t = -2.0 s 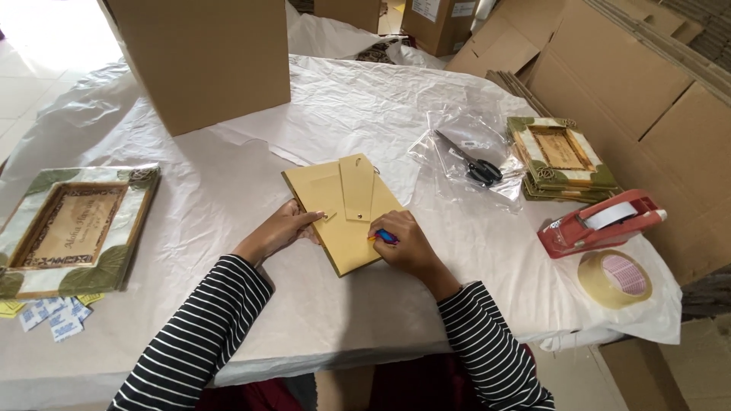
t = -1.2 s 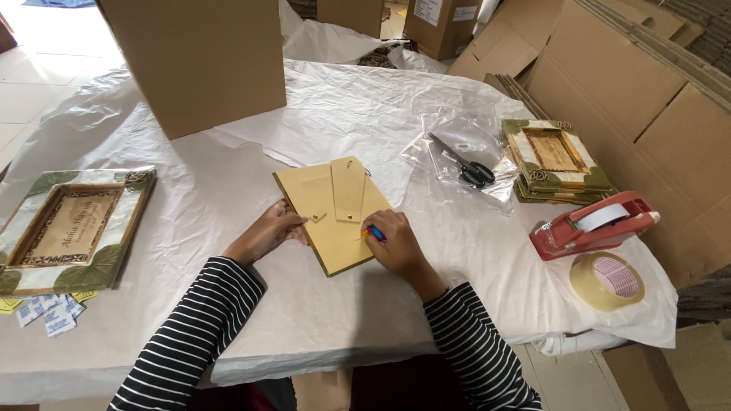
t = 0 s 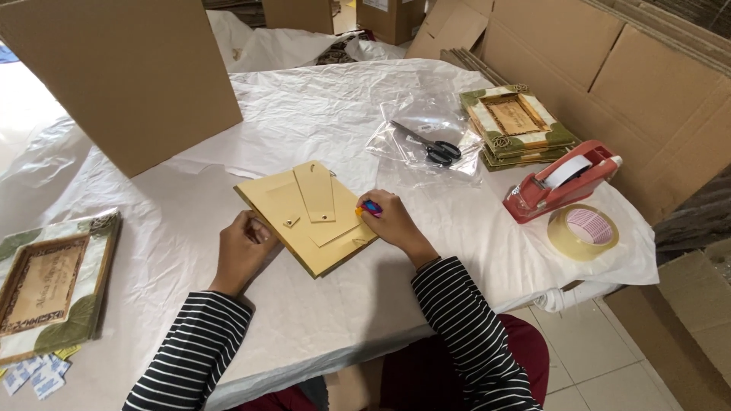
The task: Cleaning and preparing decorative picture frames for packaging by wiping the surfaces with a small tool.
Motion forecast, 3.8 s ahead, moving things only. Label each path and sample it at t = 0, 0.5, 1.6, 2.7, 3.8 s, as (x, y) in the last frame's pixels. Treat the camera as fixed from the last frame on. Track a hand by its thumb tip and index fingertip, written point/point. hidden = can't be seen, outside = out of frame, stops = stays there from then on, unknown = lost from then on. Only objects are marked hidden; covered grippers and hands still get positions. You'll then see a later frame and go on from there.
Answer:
small multicolored wiping cloth: (369, 208) (369, 210) (347, 230) (353, 213) (363, 217)
left hand: (285, 231)/(267, 218) (274, 247)/(287, 215) (287, 248)/(312, 218) (287, 245)/(297, 230) (288, 250)/(295, 233)
right hand: (365, 216)/(359, 208) (366, 218)/(359, 211) (342, 234)/(327, 225) (348, 220)/(337, 212) (354, 219)/(345, 209)

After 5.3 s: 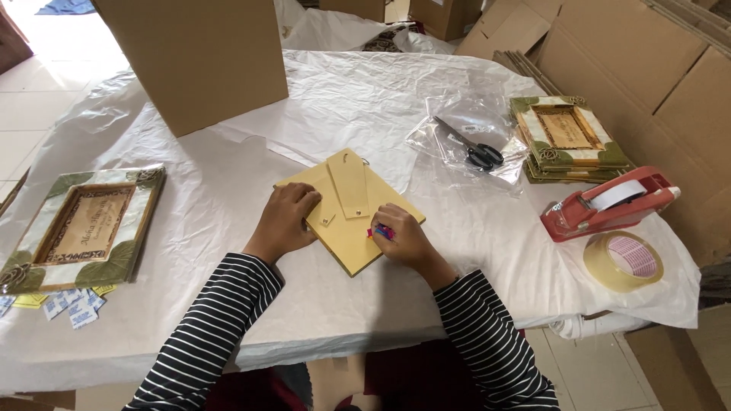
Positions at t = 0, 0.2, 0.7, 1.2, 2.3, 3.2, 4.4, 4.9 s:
small multicolored wiping cloth: (382, 232) (380, 231) (384, 223) (392, 215) (393, 218) (352, 246) (380, 215) (379, 214)
left hand: (315, 227)/(321, 199) (322, 227)/(312, 195) (322, 227)/(306, 187) (318, 228)/(309, 193) (322, 225)/(324, 200) stops
right hand: (376, 233)/(377, 234) (376, 232)/(377, 234) (377, 225)/(378, 225) (387, 216)/(386, 217) (389, 218)/(387, 217) (347, 259)/(333, 249) (372, 221)/(363, 200) (372, 225)/(361, 211)

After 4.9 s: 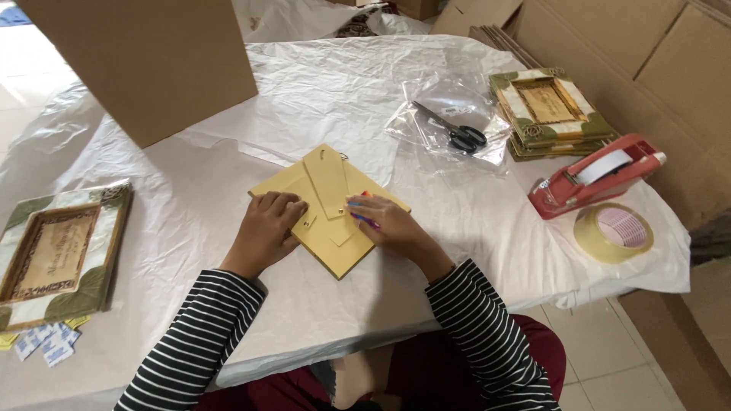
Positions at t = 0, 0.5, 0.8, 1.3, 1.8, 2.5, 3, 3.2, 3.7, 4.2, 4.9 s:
small multicolored wiping cloth: (363, 211) (380, 207) (371, 215) (355, 203) (345, 200) (376, 171) (377, 180) (380, 177) (377, 182) (373, 192) (357, 209)
left hand: (301, 234)/(306, 206) (305, 233)/(307, 202) (303, 235)/(308, 200) (304, 236)/(310, 204) (304, 236)/(307, 204) (300, 234)/(309, 215) (303, 234)/(310, 223) (302, 236)/(312, 220) (304, 236)/(306, 219) stops
right hand: (357, 223)/(345, 209) (366, 212)/(367, 192) (356, 226)/(352, 206) (339, 248)/(328, 216) (330, 205)/(322, 178) (373, 174)/(373, 167) (366, 192)/(369, 177) (378, 187)/(370, 174) (372, 194)/(369, 180) (367, 204)/(364, 193) (347, 219)/(340, 211)

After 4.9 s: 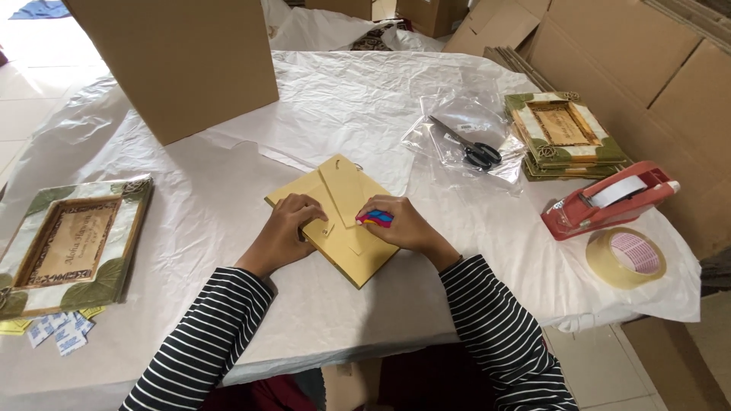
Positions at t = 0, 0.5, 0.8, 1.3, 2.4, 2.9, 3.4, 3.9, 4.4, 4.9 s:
small multicolored wiping cloth: (375, 218) (366, 227) (368, 236) (388, 225) (401, 217) (397, 206) (372, 198) (363, 203) (358, 210) (374, 195)
right hand: (364, 228)/(358, 219) (361, 242)/(353, 236) (366, 255)/(358, 250) (384, 238)/(376, 233) (388, 227)/(393, 221) (388, 207)/(384, 200) (369, 216)/(355, 206) (365, 224)/(348, 221) (361, 233)/(344, 232) (372, 212)/(360, 207)

